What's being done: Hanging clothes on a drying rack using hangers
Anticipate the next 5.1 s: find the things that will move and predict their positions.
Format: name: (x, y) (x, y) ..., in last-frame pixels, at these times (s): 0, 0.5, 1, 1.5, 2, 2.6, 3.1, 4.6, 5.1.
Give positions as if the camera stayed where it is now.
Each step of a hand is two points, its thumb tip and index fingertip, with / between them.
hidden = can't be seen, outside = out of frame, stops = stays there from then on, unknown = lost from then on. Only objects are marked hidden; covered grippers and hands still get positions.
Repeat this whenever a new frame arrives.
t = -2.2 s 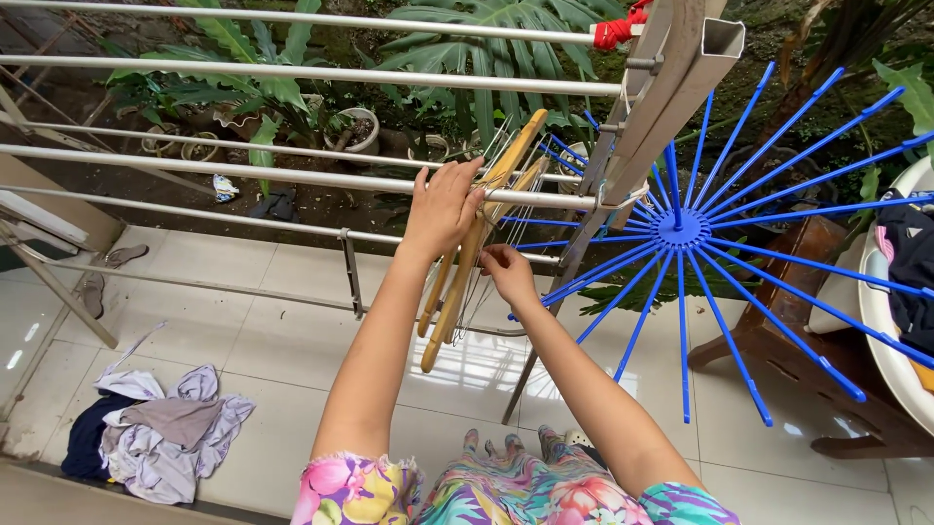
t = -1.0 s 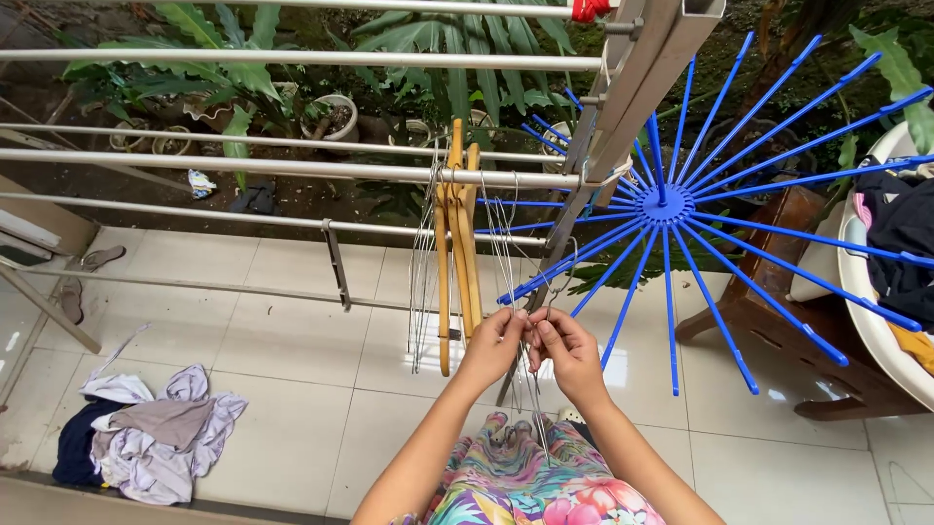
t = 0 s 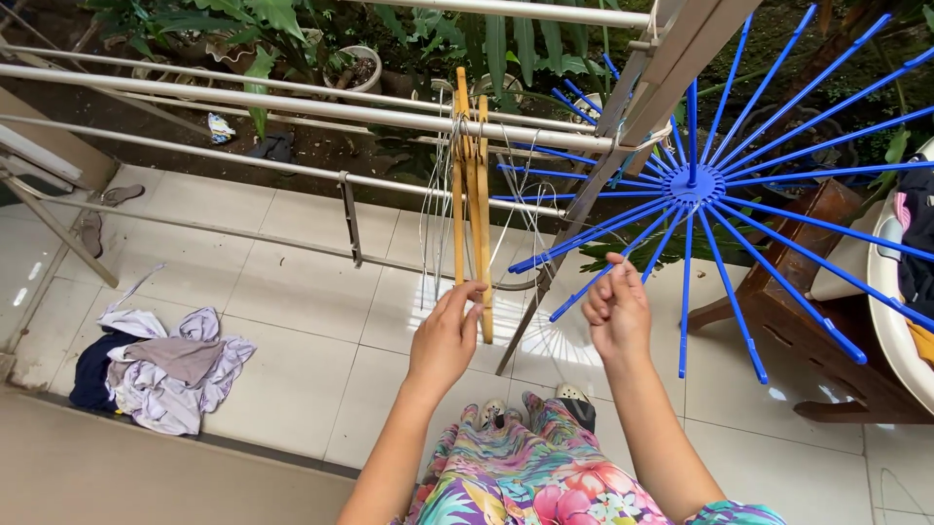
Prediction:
thin wire hanger: (547, 299) (594, 340) (595, 320) (518, 310) (497, 326) (451, 374) (697, 379) outside outside
thin wire hanger: (518, 219) (565, 229) (578, 237) (570, 226) (571, 220) (560, 221) hidden hidden hidden
black printed T-shirt: (919, 241) (919, 241) (919, 241) (919, 241) (919, 241) (919, 241) (919, 241) outside outside
left hand: (480, 309)/(486, 288) (597, 307)/(586, 294) (598, 302)/(604, 316) (511, 362)/(521, 356) (435, 383)/(457, 370) (340, 418)/(355, 425) (562, 381)/(568, 390) (895, 285)/(880, 283) (898, 164)/(883, 147)
right hand: (619, 266)/(611, 256) (631, 284)/(620, 273) (635, 261)/(626, 250) (543, 302)/(532, 296) (621, 285)/(615, 270) (621, 293)/(646, 261) (850, 384)/(903, 369) outside outside

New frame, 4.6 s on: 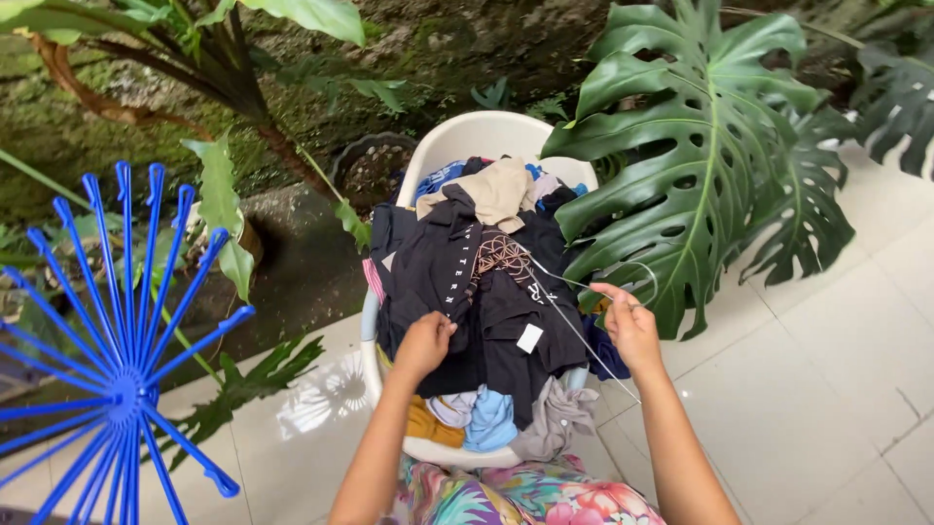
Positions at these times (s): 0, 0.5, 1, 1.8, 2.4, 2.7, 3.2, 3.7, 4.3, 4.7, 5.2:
thin wire hanger: (587, 314) (597, 283) (567, 312) (582, 277) (627, 282) (626, 261) (496, 280) (544, 209) (643, 61) (532, 293) (624, 290)
black printed T-shirt: (482, 284) (450, 316) (447, 328) (457, 321) (464, 325) (432, 338) (450, 340) (426, 349) (434, 222) (462, 310) (459, 316)
left hand: (455, 324)/(450, 325) (334, 268)/(321, 255) (474, 349)/(445, 336) (510, 357)/(487, 349) (497, 314)/(496, 300) (456, 291)/(447, 280) (432, 290)/(432, 281) (379, 283)/(384, 281) (251, 178)/(239, 165) (438, 402)/(451, 381) (441, 387)/(447, 364)
right hand: (621, 292)/(595, 287) (641, 264)/(611, 258) (530, 330)/(552, 329) (552, 265)/(562, 284) (705, 265)/(668, 294) (743, 273)/(698, 300) (475, 329)/(514, 313) (470, 310)/(490, 304) (611, 58)/(633, 78) (554, 300)/(553, 285) (658, 269)/(636, 301)

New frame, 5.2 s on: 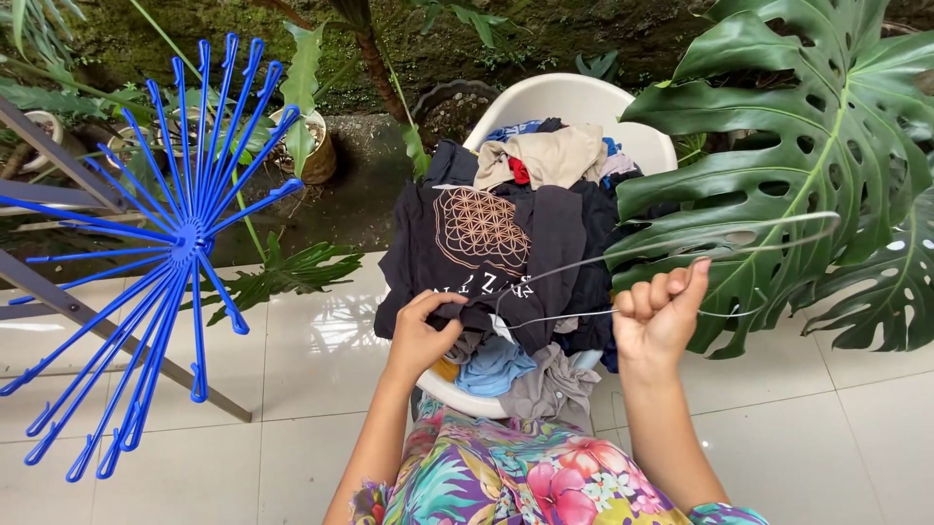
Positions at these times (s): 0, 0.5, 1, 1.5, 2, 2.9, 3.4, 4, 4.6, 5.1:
thin wire hanger: (664, 277) (603, 313) (590, 305) (576, 299) (576, 262) (588, 255) (625, 240) (556, 273) (554, 290) (541, 284)
black printed T-shirt: (489, 255) (485, 252) (492, 257) (492, 256) (491, 252) (506, 248) (507, 255) (504, 255) (505, 256) (515, 250)
left hand: (454, 321)/(466, 300) (465, 313)/(473, 295) (464, 326)/(469, 307) (462, 328)/(468, 312) (461, 298)/(459, 290) (462, 298)/(459, 289) (447, 293)/(451, 286) (456, 306)/(433, 306) (425, 294)/(411, 272) (446, 293)/(420, 251)
right hand: (708, 263)/(673, 290) (622, 283)/(617, 319) (620, 277)/(622, 306) (604, 271)/(608, 303) (618, 232)/(620, 261) (616, 225)/(624, 257) (651, 198)/(654, 234) (601, 234)/(607, 267) (601, 258)/(607, 291) (551, 257)/(563, 286)

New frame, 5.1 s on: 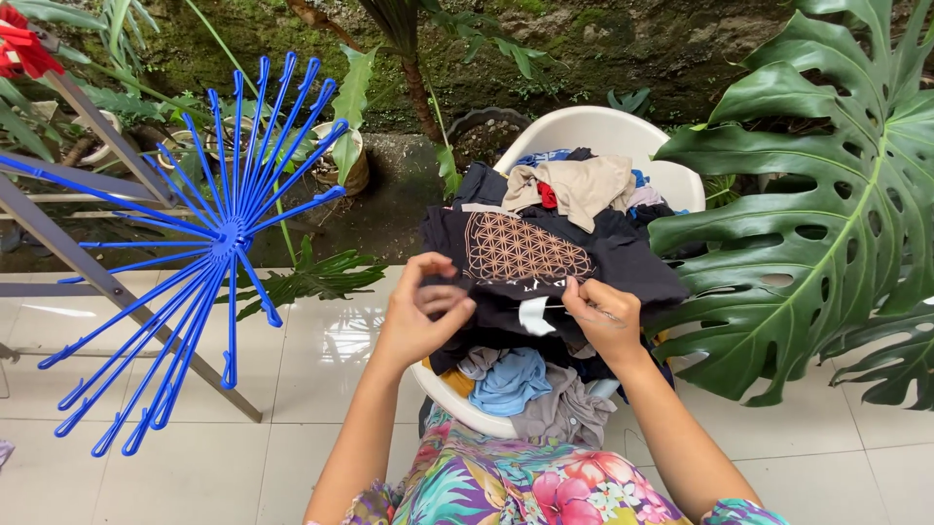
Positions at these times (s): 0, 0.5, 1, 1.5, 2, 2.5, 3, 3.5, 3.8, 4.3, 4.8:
thin wire hanger: (562, 306) (566, 266) (479, 291) (240, 390) (181, 406) (246, 244) (302, 220) (428, 148) (369, 228) (337, 295) (215, 401)
black printed T-shirt: (540, 270) (530, 276) (462, 295) (227, 482) (192, 488) (268, 381) (306, 358) (414, 308) (383, 345) (347, 379) (249, 459)
left hand: (469, 306)/(447, 263) (453, 306)/(443, 282) (389, 364)/(376, 354) outside outside (134, 499)/(115, 496) (315, 407)/(323, 396) (332, 359)/(312, 348) (300, 441)/(311, 440) (226, 388)/(226, 384) (116, 490)/(117, 488)
right hand: (574, 281)/(585, 310) (572, 223)/(588, 254) (482, 241)/(499, 267) (264, 346)/(287, 344) (197, 361)/(208, 343) (303, 224)/(306, 218) (359, 232)/(367, 233) (485, 183)/(498, 184) (424, 243)/(427, 240) (384, 298)/(382, 289) (275, 397)/(272, 395)

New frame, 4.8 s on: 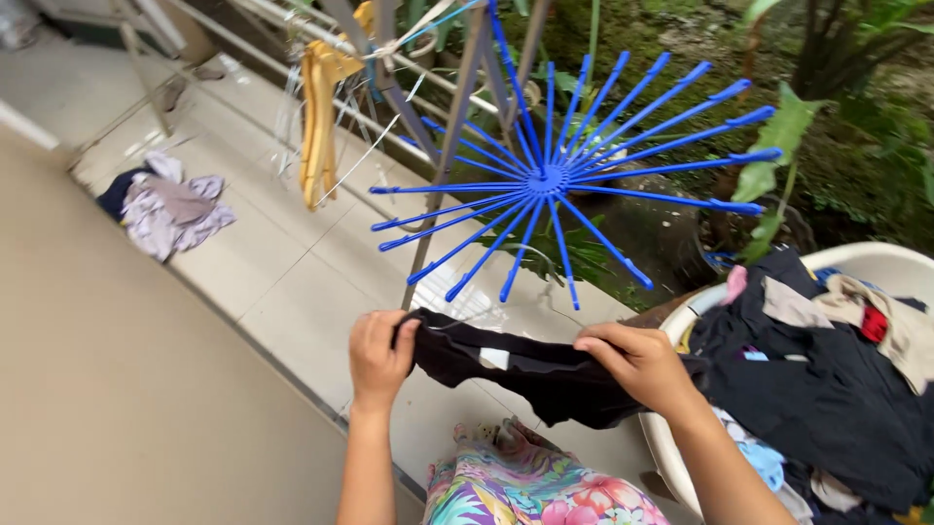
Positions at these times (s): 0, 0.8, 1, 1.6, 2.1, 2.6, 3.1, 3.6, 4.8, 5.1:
thin wire hanger: (525, 309) (335, 236) (256, 193) (98, 154) outside outside outside outside outside outside
black printed T-shirt: (525, 372) (401, 360) (318, 313) (163, 227) (7, 71) outside (107, 27) (147, 47) (193, 62) (175, 22)
left hand: (415, 321)/(409, 318) (355, 270)/(360, 268) (272, 237)/(282, 233) (87, 193)/(104, 184) outside outside outside outside (189, 74)/(191, 65) (184, 74)/(176, 43)
right hand: (579, 341)/(574, 337) (368, 328)/(351, 283) (330, 300)/(314, 243) (268, 195)/(261, 181) (229, 112)/(223, 102) (263, 109)/(263, 111) (246, 72)/(245, 75) (230, 61)/(232, 62) (227, 95)/(243, 86) (231, 105)/(256, 91)

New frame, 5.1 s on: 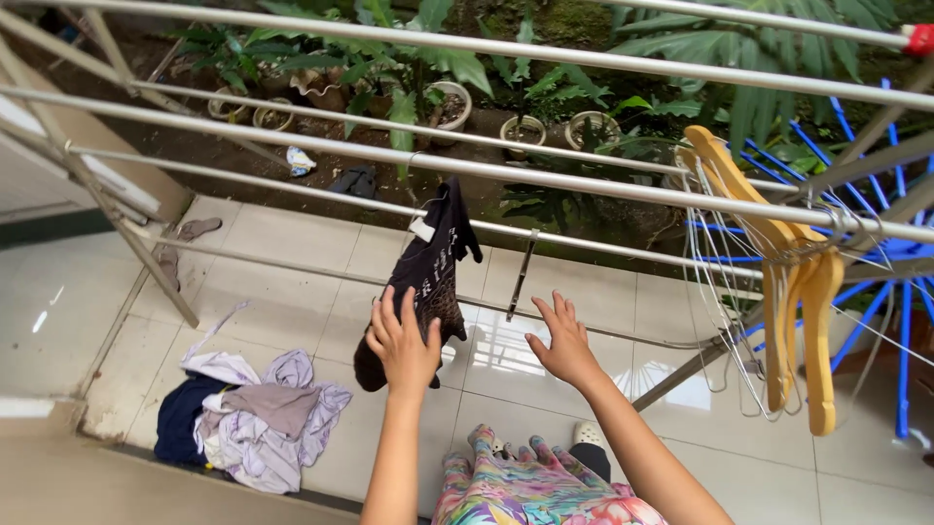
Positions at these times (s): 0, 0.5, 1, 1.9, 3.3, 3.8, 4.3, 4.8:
thin wire hanger: (883, 335) (883, 335) (834, 267) (805, 263) outside outside outside outside
left hand: (436, 325)/(410, 291) (692, 400)/(692, 338) (806, 270)/(780, 224) (825, 277)/(824, 274) (932, 371)/(927, 357) outside outside outside
right hand: (529, 339)/(534, 301) (628, 412)/(646, 368) (891, 338)/(896, 317) (832, 263)/(824, 251) outside outside outside outside

